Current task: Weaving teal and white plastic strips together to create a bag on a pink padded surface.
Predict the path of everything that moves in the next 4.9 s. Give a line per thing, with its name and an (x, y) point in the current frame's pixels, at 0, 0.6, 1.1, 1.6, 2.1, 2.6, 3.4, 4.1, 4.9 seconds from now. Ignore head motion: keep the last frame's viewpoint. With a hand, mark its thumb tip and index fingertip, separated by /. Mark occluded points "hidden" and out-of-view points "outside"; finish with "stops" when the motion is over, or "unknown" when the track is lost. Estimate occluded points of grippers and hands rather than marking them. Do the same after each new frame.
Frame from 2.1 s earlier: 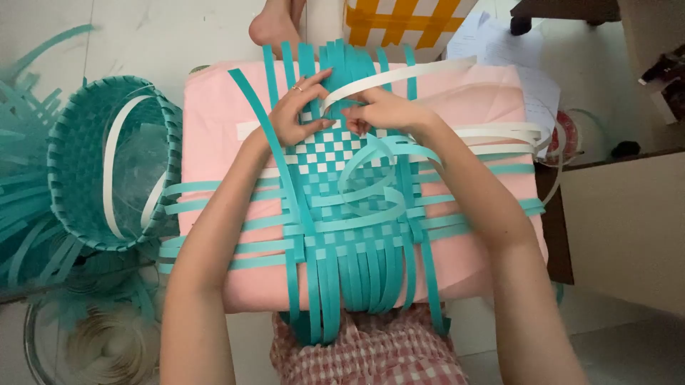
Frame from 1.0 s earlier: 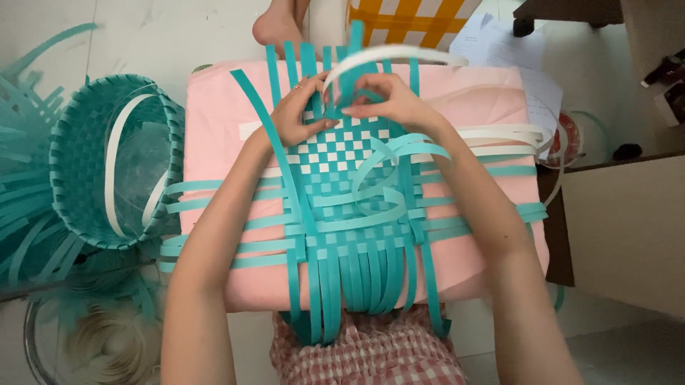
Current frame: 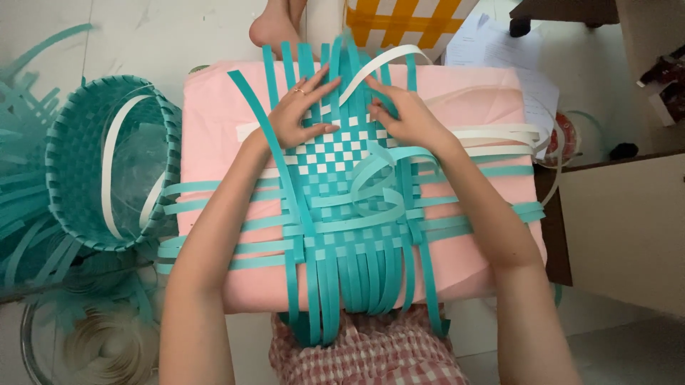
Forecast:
white plastic strip: (366, 72) (370, 78) (370, 77) (369, 79) (369, 77) (377, 83) (370, 110) (374, 111) (385, 82)
left hand: (336, 131)/(340, 80) (335, 132)/(337, 97) (337, 126)/(337, 97) (337, 128)/(339, 97) (339, 127)/(338, 98) (337, 128)/(339, 97) (327, 123)/(332, 78) (364, 126)/(373, 109) (369, 129)/(370, 102)
right hand: (374, 112)/(366, 80) (361, 121)/(356, 98) (363, 115)/(359, 95) (358, 124)/(355, 101) (361, 107)/(363, 101) (373, 138)/(368, 132) (378, 111)/(388, 105) (380, 117)/(387, 109) (388, 117)/(375, 102)

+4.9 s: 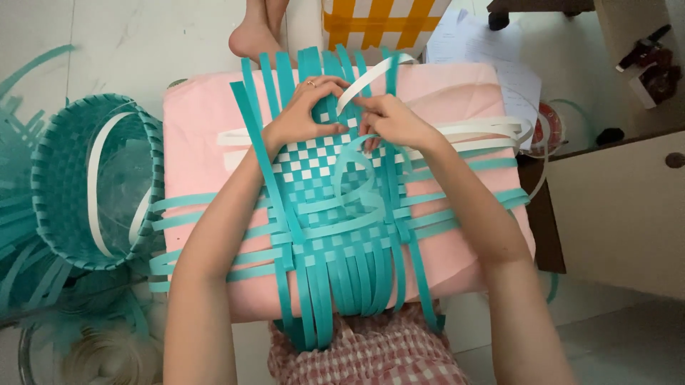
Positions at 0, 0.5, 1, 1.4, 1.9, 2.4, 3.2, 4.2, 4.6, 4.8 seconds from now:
white plastic strip: (362, 81) (362, 77) (367, 75) (373, 100) (376, 90) (385, 87) (380, 98) (362, 117) stops
left hand: (349, 129)/(348, 102) (345, 132)/(343, 102) (342, 133)/(342, 100) (345, 137)/(345, 107) (346, 120)/(341, 108) (343, 106)/(341, 103) (340, 107)/(341, 106) (280, 75)/(280, 57) (260, 120)/(252, 115) (263, 121)/(251, 119)
right hand: (367, 116)/(354, 102) (360, 102)/(355, 101) (373, 133)/(362, 131) (473, 11)/outside (381, 100)/(373, 89) (378, 117)/(382, 102) (379, 135)/(365, 127) (371, 119)/(374, 112) (367, 117)/(374, 113) (365, 115)/(375, 111)

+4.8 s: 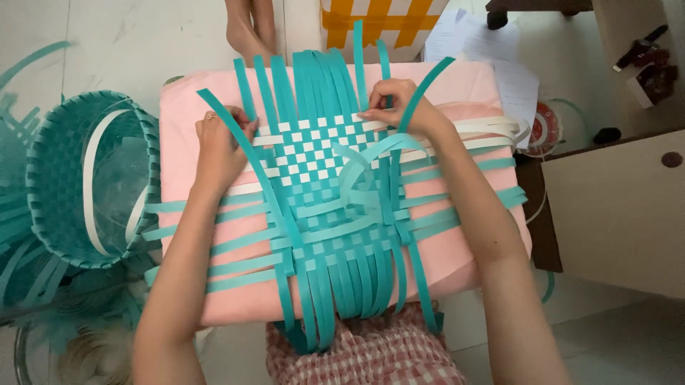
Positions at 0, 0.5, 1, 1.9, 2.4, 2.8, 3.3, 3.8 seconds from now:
white plastic strip: (358, 117) (357, 116) (339, 119) (324, 124) (325, 125) (332, 124) stops
left hand: (259, 123)/(247, 121) (259, 127)/(243, 115) (259, 124)/(249, 114) (252, 122)/(244, 110) (260, 126)/(249, 114) (289, 143)/(285, 109) (291, 149)/(289, 125) (286, 151)/(279, 114)
right hand: (362, 116)/(373, 112) (363, 116)/(372, 111) (333, 144)/(321, 107) (333, 158)/(330, 112) (328, 155)/(331, 119) (329, 151)/(330, 118) (333, 148)/(336, 111) (333, 146)/(333, 119)

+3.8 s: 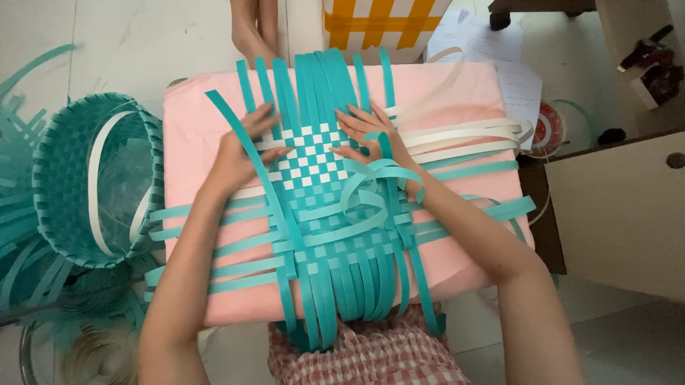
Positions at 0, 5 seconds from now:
white plastic strip: (332, 126) (366, 113)
left hand: (288, 153)/(281, 117) outside/(241, 381)
right hand: (334, 148)/(334, 121) (449, 99)/(463, 97)

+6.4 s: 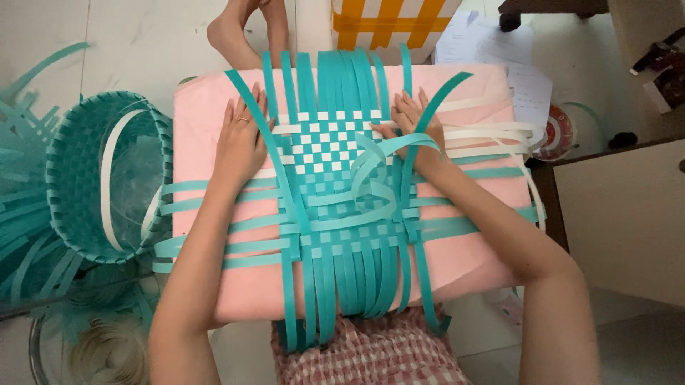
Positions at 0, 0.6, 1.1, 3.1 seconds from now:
white plastic strip: (376, 113) (358, 113) (358, 112) (374, 111)
left hand: (275, 121)/(267, 91) (248, 123)/(249, 100) (263, 128)/(254, 115) unknown
right hand: (376, 122)/(391, 105) (358, 133)/(366, 98) (359, 131)/(364, 96) (434, 53)/outside

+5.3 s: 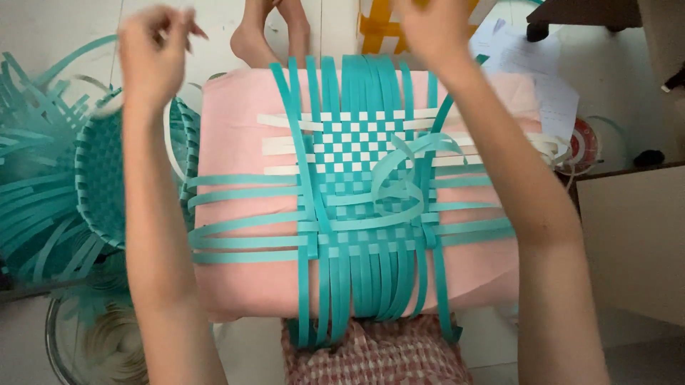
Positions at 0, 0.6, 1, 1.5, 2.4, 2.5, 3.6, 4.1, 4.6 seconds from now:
white plastic strip: (171, 134) (198, 148) (200, 159) (201, 162) (199, 163) (199, 163) (201, 170) (203, 164) (208, 162)
left hand: (192, 15)/(200, 31) (267, 86)/(280, 81) (301, 104)/(303, 91) (294, 106)/(302, 94) (295, 103)/(295, 76) (296, 102)/(297, 75) (286, 94)/(284, 72) (312, 104)/(305, 74) (326, 77)/(317, 79)

